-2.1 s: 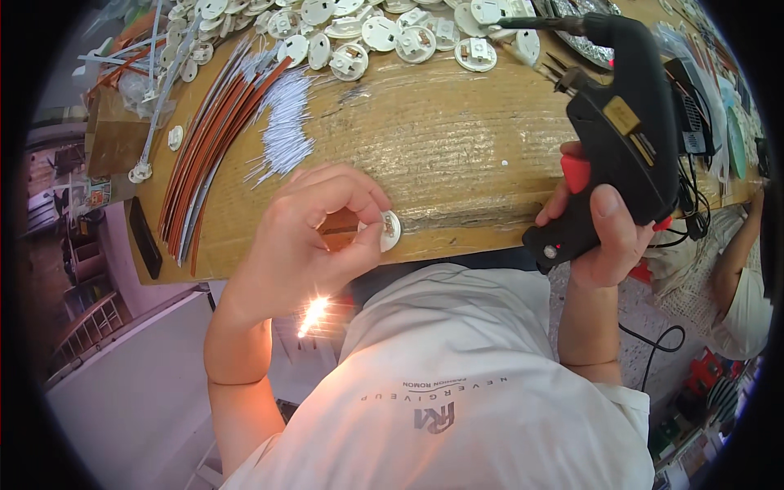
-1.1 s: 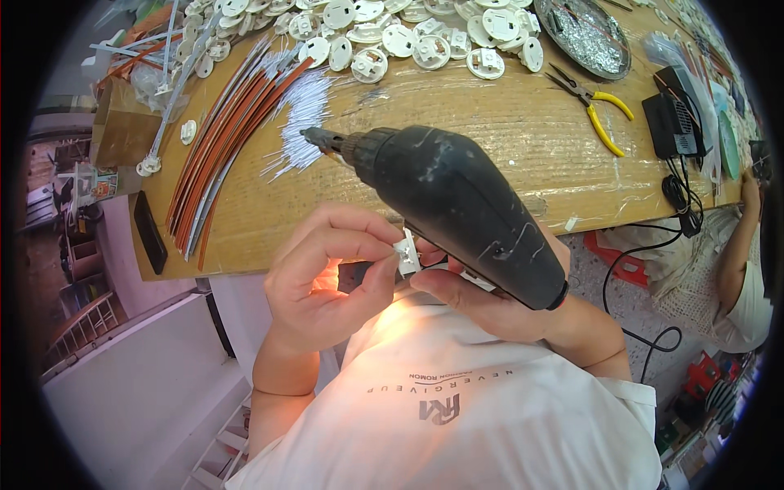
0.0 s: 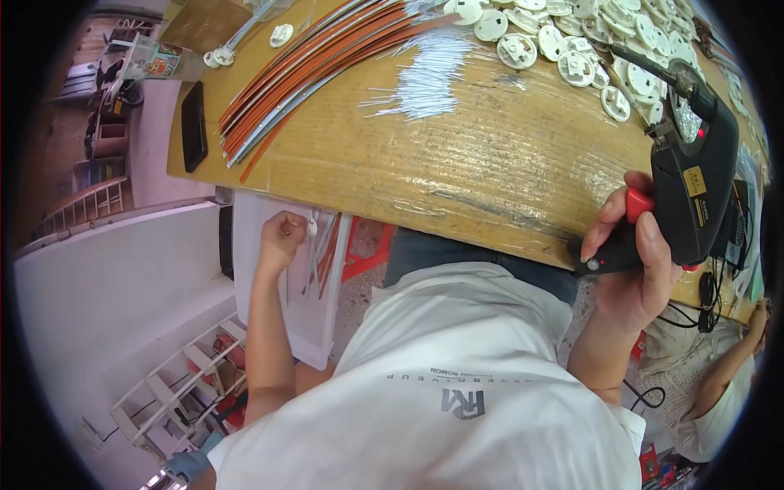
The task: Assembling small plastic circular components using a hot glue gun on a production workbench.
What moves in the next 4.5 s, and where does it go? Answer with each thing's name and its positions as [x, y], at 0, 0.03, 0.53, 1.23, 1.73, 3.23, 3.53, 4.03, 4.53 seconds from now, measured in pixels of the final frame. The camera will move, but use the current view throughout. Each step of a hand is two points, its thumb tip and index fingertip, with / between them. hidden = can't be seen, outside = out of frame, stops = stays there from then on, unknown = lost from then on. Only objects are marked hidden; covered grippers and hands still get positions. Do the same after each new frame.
black soldering gun with red trigger: [688, 184] [690, 188] [675, 202] [666, 199] [681, 211] [652, 203] [652, 204] [648, 221] [617, 251]
white round plastic disc: [517, 50] [517, 50] [517, 50] [522, 55] [483, 184] stops
short thin white wire: hidden hidden hidden hidden hidden hidden [431, 117] [448, 188] [447, 188]
left hand: [302, 226]/[303, 224] [303, 221]/[304, 218] [358, 282]/[368, 253] [505, 71]/[511, 56] [455, 203]/[466, 159] [420, 115]/[417, 106] [421, 119]/[423, 111] [453, 195]/[455, 181] [452, 191]/[452, 180]
right hand: [650, 217]/[627, 167] [652, 219]/[629, 169] [651, 238]/[631, 190] [635, 231]/[622, 185] [648, 249]/[622, 192] [619, 255]/[608, 210] [616, 257]/[607, 210] [613, 275]/[608, 220] [581, 314]/[584, 293]

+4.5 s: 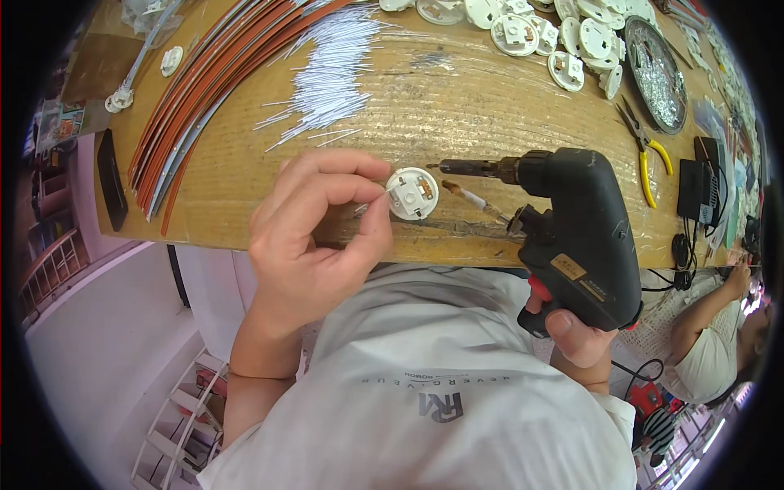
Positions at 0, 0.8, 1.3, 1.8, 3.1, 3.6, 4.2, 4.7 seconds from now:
black soldering gun with red trigger: [581, 239] [566, 240] [560, 240] [591, 226] [610, 211] [549, 164] [623, 181] [606, 186]
left hand: [378, 204]/[373, 195] [373, 200]/[374, 192] [380, 206]/[377, 198] [381, 203]/[378, 196] [398, 197]/[398, 182] [403, 190]/[403, 179] [398, 185]/[395, 179] [394, 175]/[390, 174]
right hand: [548, 315]/[548, 289] [537, 322]/[542, 291] [538, 325]/[542, 266] [560, 319]/[575, 217] [564, 296]/[549, 206] [517, 270]/[471, 179] [605, 259]/[540, 187] [592, 266]/[531, 192]

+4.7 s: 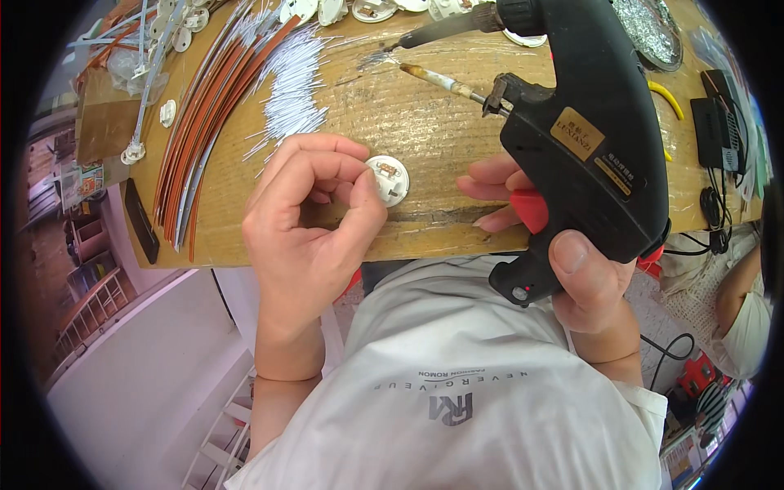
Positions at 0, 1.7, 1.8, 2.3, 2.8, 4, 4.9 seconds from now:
black soldering gun with red trigger: [584, 141] [547, 192] [547, 192] [547, 195] [545, 190] stops
right hand: [570, 241]/[507, 167] [548, 284]/[535, 226] [548, 284]/[537, 229] [552, 284]/[542, 240] [551, 280]/[542, 235] [550, 273]/[540, 234] [550, 272]/[542, 243]

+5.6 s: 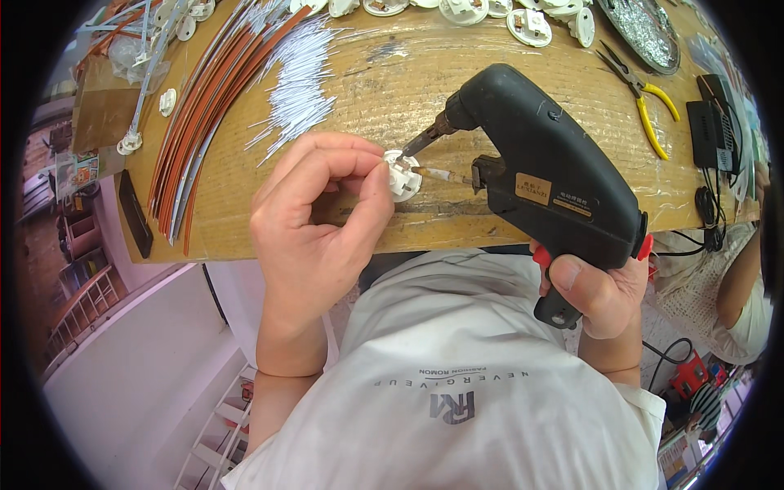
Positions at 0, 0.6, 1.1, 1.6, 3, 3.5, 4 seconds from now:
black soldering gun with red trigger: [551, 179] [554, 179] [557, 178] [571, 173] [557, 177] stops
right hand: [557, 265]/[550, 238] [559, 266]/[551, 233] [561, 265]/[552, 233] [565, 263]/[557, 183] [562, 265]/[546, 209] [560, 265]/[543, 204] [561, 267]/[541, 195]

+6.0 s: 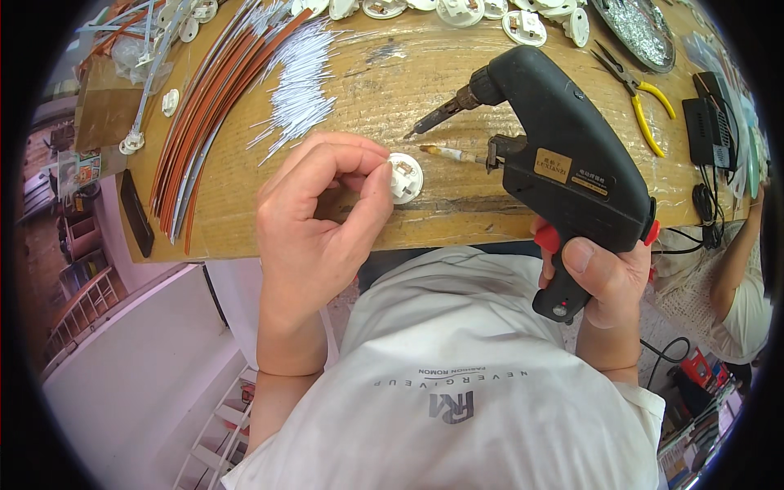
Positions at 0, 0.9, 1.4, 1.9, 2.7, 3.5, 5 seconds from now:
black soldering gun with red trigger: [568, 163] [568, 162] [553, 176] [556, 180] [578, 164] stops
right hand: [567, 249]/[555, 164] [566, 249]/[555, 163] [560, 261]/[545, 207] [561, 261]/[550, 219] [576, 253]/[563, 179] [573, 249]/[565, 165] [573, 249]/[556, 173]

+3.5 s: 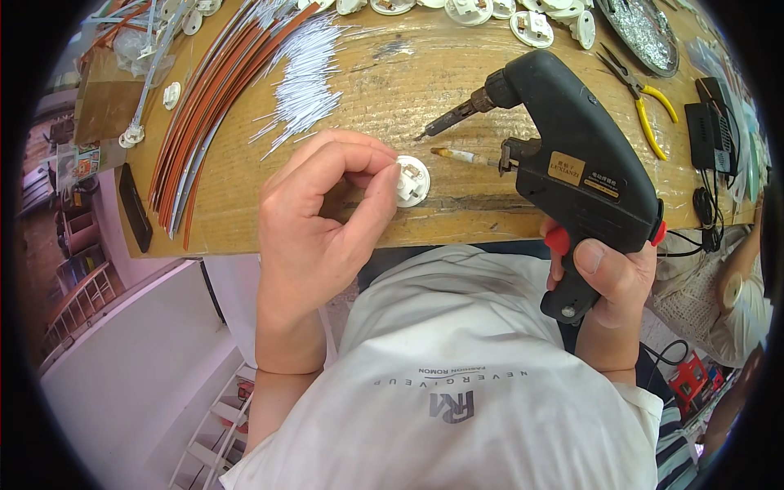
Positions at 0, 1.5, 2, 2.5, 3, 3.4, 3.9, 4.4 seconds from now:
black soldering gun with red trigger: [581, 165] [578, 162] [554, 167] [575, 165] [602, 176] [731, 249] [756, 301] [746, 277]
white round plastic disc: [409, 180] [414, 182] [406, 183] [408, 180] [385, 140] [387, 135] [390, 128] [390, 128]
long white LED strip with round base: hidden [690, 177] [690, 177] [690, 177] [690, 177] [690, 177] [665, 201] [616, 113]
left hand: [391, 172]/[387, 167] [393, 171]/[389, 166] [380, 174]/[378, 172] [400, 194]/[383, 154] [391, 159]/[362, 124] [537, 131]/[562, 110] [608, 158]/[613, 151] [498, 138]/[497, 117]
right hand: [578, 249]/[570, 166] [578, 250]/[561, 174] [554, 253]/[542, 216] [566, 250]/[555, 207] [575, 261]/[555, 193] [693, 307]/[649, 201] [724, 339]/[714, 233] [715, 348]/[687, 216]

